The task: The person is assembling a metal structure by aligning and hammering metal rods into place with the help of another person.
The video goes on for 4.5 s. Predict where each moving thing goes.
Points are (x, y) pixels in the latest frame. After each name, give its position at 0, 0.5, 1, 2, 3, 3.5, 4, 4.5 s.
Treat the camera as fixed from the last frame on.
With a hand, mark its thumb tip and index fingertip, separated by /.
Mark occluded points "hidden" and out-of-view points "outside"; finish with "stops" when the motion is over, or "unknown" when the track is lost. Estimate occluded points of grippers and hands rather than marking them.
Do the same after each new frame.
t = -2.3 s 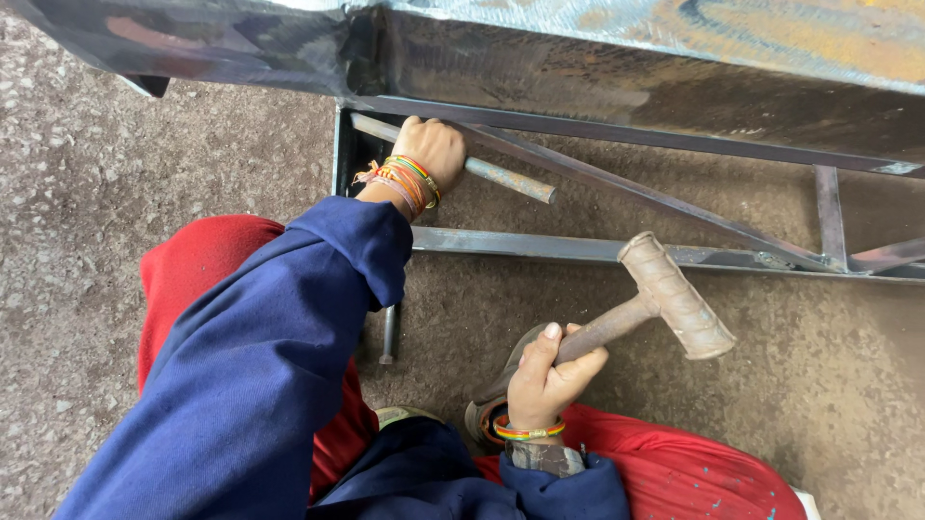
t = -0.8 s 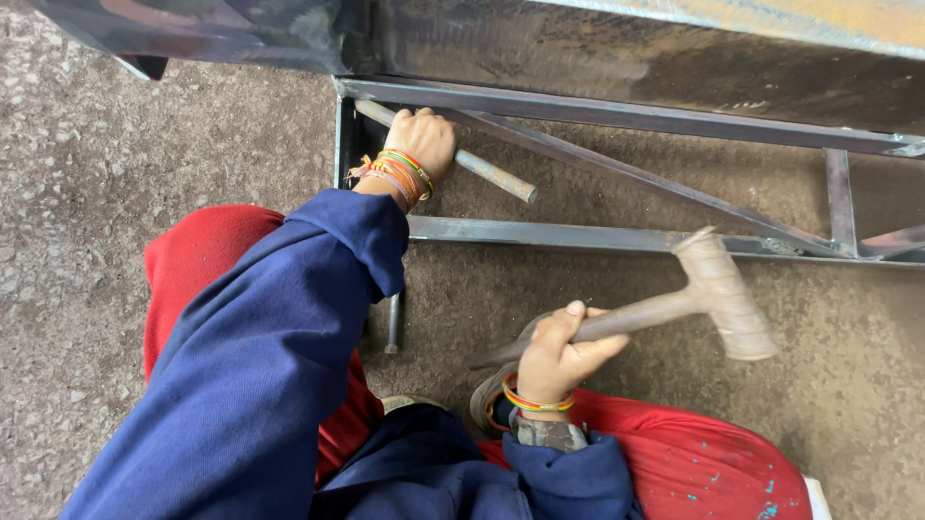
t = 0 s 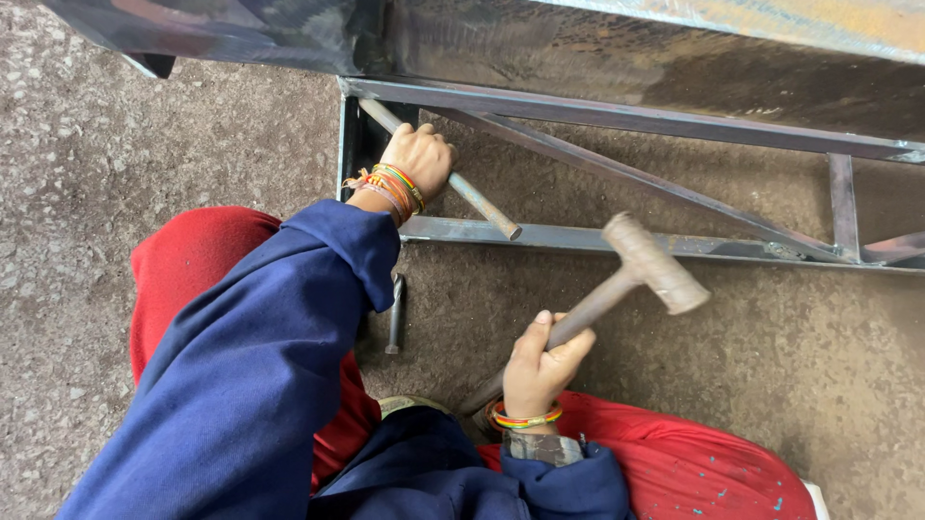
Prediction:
metal hammer: (600, 300) (521, 294) (597, 289) (595, 282) (542, 304) (542, 311) (529, 294) (513, 265)
long steel chisel rod: (439, 169) (434, 171) (460, 205) (442, 200) (466, 235) (397, 272) (344, 187) (348, 181)
left hand: (440, 162)/(436, 164) (436, 168)/(433, 168) (455, 204)/(448, 207) (445, 201)/(438, 202) (479, 237)/(469, 231) (413, 239)/(404, 236) (363, 162)/(350, 153) (357, 158)/(352, 150)
right hand: (535, 314)/(548, 317) (495, 315)/(513, 314) (542, 304)/(560, 301) (547, 296)/(561, 293) (533, 285)/(537, 290) (542, 285)/(547, 288) (517, 280)/(520, 283) (497, 266)/(499, 273)

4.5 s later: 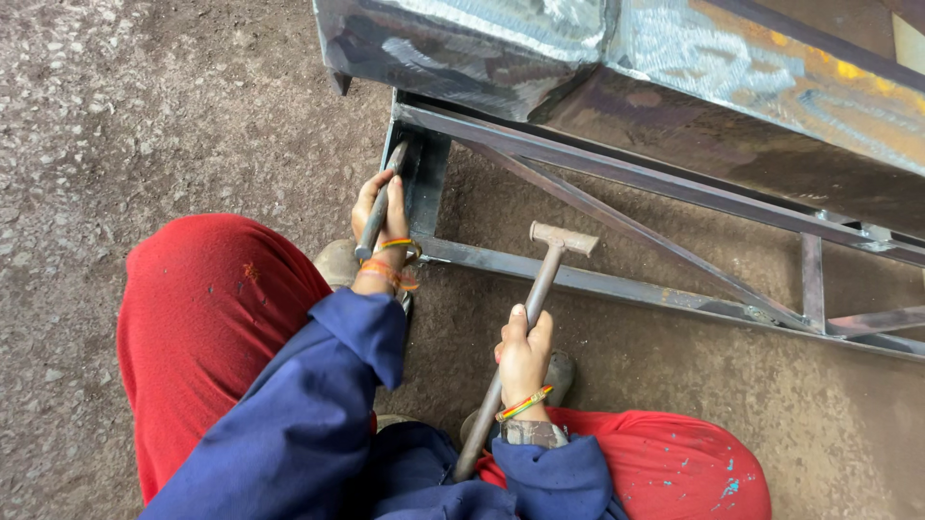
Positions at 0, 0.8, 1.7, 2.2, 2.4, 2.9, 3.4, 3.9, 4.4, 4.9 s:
metal hammer: (532, 311) (454, 290) (448, 259) (484, 243) (478, 266) (436, 293) (442, 290) (452, 297) (445, 289) (450, 301)
long steel chisel rod: (380, 202) (382, 188) (385, 176) (380, 172) (382, 173) (389, 174) (394, 191) (395, 181) (396, 186) (400, 178)
left hand: (395, 182)/(389, 173) (394, 164)/(392, 156) (398, 153)/(394, 146) (398, 157)/(390, 141) (398, 152)/(394, 141) (403, 153)/(398, 140) (408, 171)/(405, 157) (411, 162)/(407, 149) (413, 167)/(409, 157) (417, 160)/(413, 148)
right hand: (517, 309)/(516, 316) (487, 317)/(490, 281) (469, 286)/(477, 259) (487, 265)/(502, 248) (480, 289)/(498, 264) (453, 297)/(474, 271) (457, 312)/(481, 286) (460, 308)/(484, 287) (458, 313)/(484, 292) (464, 309)/(492, 290)

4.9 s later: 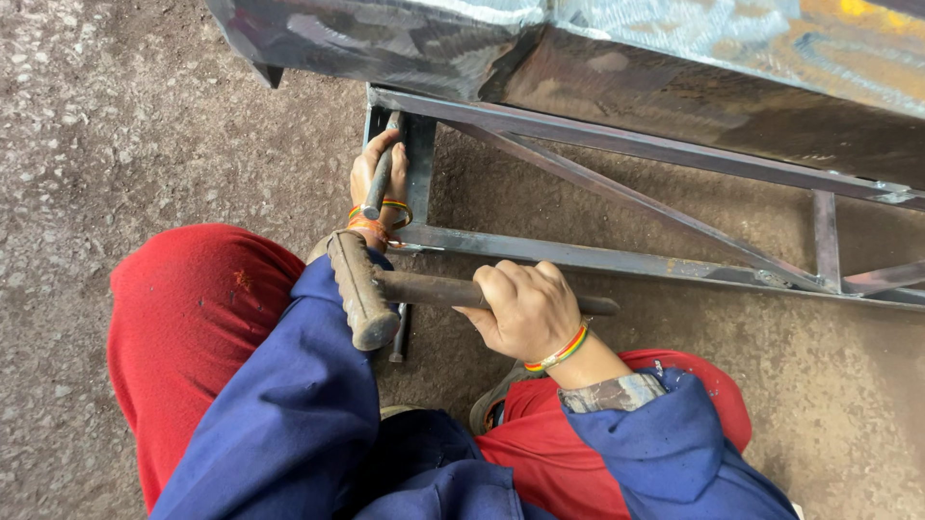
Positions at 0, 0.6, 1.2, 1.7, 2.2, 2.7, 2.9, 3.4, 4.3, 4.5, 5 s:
metal hammer: (441, 290) (444, 270) (435, 281) (441, 284) (431, 300) (451, 242) (456, 250) (446, 277) (449, 291) stops
long steel chisel rod: (383, 166) (387, 173) (381, 180) (374, 170) (372, 179) (378, 163) (364, 170) (396, 190) (395, 198) (398, 215) (396, 197)
left hand: (399, 146)/(393, 133) (398, 174)/(392, 154) (391, 164)/(392, 152) (383, 168)/(383, 156) (387, 161)/(389, 150) (392, 151)/(391, 138) (382, 151)/(381, 140) (406, 187)/(406, 175) (404, 193)/(403, 181) stops
right hand: (456, 297)/(482, 275) (460, 293)/(485, 273) (457, 301)/(483, 277) (461, 305)/(488, 282) (455, 306)/(481, 281) (458, 264)/(487, 254) (464, 269)/(491, 256) (462, 301)/(487, 281) (468, 314)/(494, 291) (472, 316)/(497, 292) (475, 314)/(501, 294)

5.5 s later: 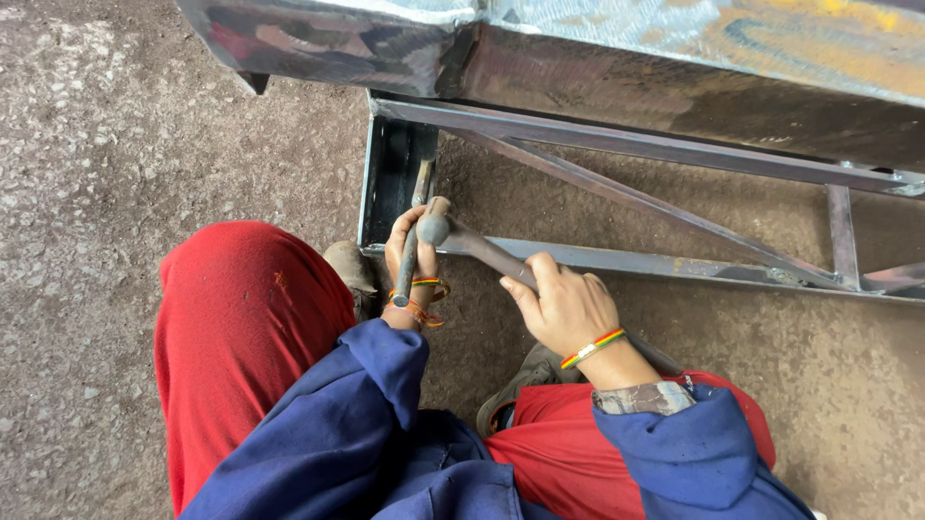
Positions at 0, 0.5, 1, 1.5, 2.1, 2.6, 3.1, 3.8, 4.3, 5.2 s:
metal hammer: (506, 263) (564, 318) (510, 323) (458, 328) hidden hidden hidden hidden hidden hidden
long steel chisel rod: (412, 234) (415, 246) (510, 345) (438, 259) (430, 261) (426, 254) (409, 266) (413, 225) stops
left hand: (424, 221)/(424, 211) (431, 226)/(431, 225) (501, 366)/(503, 327) (220, 0)/outside outside outside outside outside outside outside
right hand: (509, 282)/(536, 271) (552, 325)/(569, 315) (514, 284)/(507, 291) (425, 245)/(428, 225) (418, 233)/(409, 238) (414, 227)/(405, 237) (401, 232)/(395, 243) (409, 203)/(401, 215) (407, 203)/(398, 216) (413, 194)/(406, 210)

